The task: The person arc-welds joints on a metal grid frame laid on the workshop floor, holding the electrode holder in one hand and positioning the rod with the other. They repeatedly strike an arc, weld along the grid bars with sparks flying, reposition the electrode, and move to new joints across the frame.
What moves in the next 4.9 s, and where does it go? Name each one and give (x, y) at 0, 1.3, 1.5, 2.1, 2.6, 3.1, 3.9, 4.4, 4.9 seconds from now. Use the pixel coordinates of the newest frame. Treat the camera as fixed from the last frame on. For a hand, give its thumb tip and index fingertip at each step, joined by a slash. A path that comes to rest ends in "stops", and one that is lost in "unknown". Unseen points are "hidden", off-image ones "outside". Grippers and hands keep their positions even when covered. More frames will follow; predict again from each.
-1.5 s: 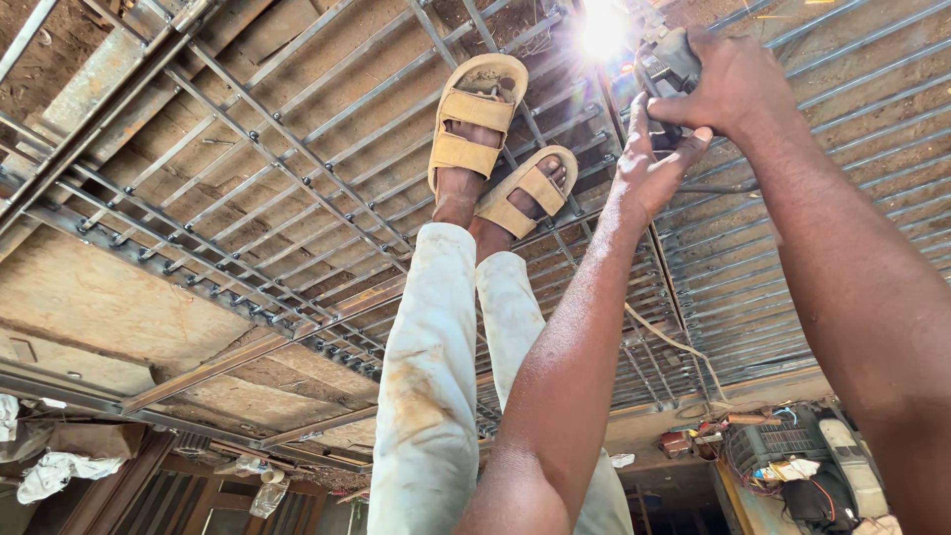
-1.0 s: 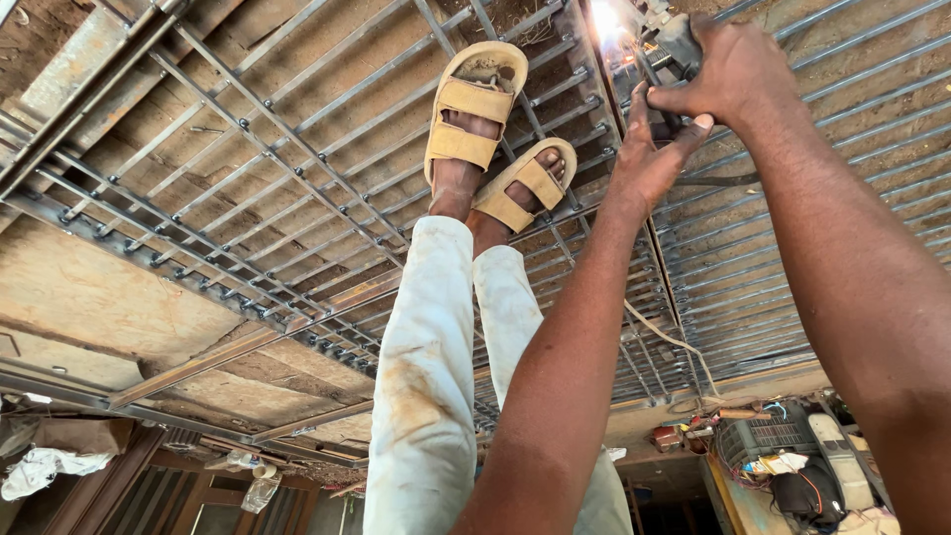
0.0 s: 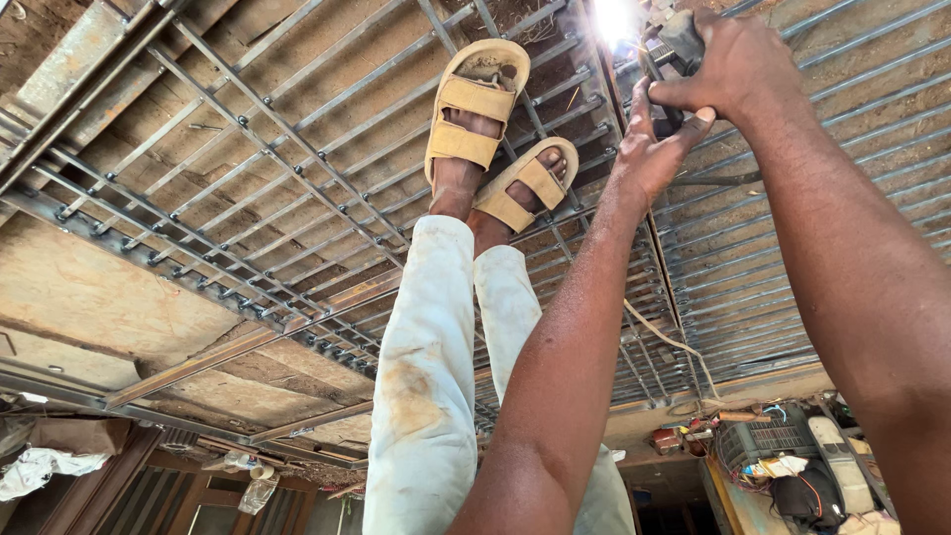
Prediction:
black-handled electrode holder: (676, 42) (675, 45) (676, 45) (690, 50) (707, 15) (693, 20) (683, 20) stops
left hand: (715, 119)/(635, 80) (712, 112)/(641, 81) (713, 113)/(653, 78) (717, 121)/(655, 80) (723, 74)/(656, 32) (708, 78)/(638, 49) (705, 76)/(641, 53) (704, 80)/(642, 59) (706, 83)/(640, 65)
right hand: (657, 98)/(707, 25) (665, 97)/(704, 39) (660, 95)/(702, 27) (672, 104)/(711, 53) (680, 49)/(730, 2) (655, 61)/(710, 5) (655, 70)/(692, 5) (660, 72)/(702, 7) (662, 71)/(691, 5)

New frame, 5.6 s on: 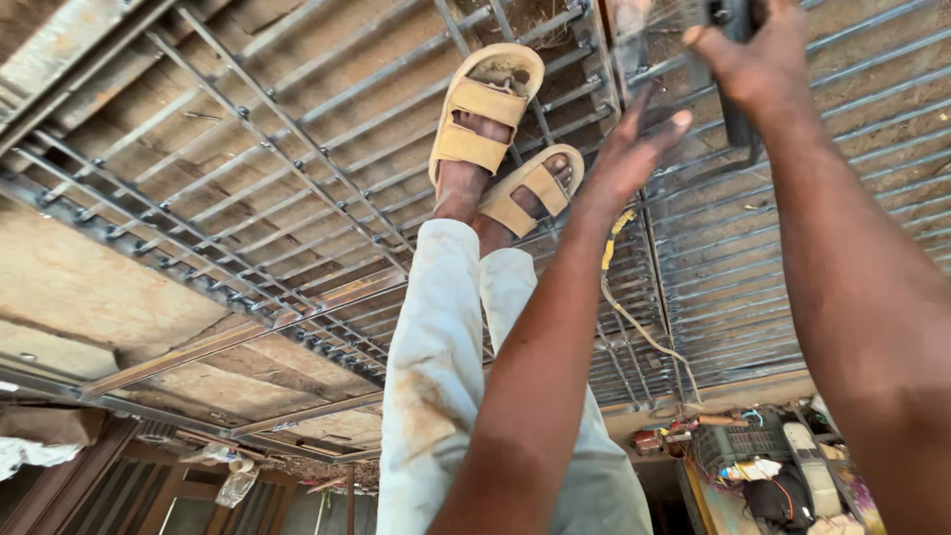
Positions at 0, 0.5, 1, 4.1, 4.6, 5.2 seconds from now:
black-handled electrode holder: (730, 30) (772, 1) outside (539, 172) (618, 364) (651, 459)
long grey welding rod: hidden hidden hidden hidden (427, 279) (623, 339)
left hand: (686, 122)/(640, 84) (531, 159)/(508, 133) (488, 164)/(475, 136) outside (319, 271)/(323, 264) (553, 370)/(548, 342)
right hand: (693, 36)/outside (737, 22)/outside outside (512, 193)/(528, 163) (595, 416)/(591, 328) (632, 523)/(619, 423)

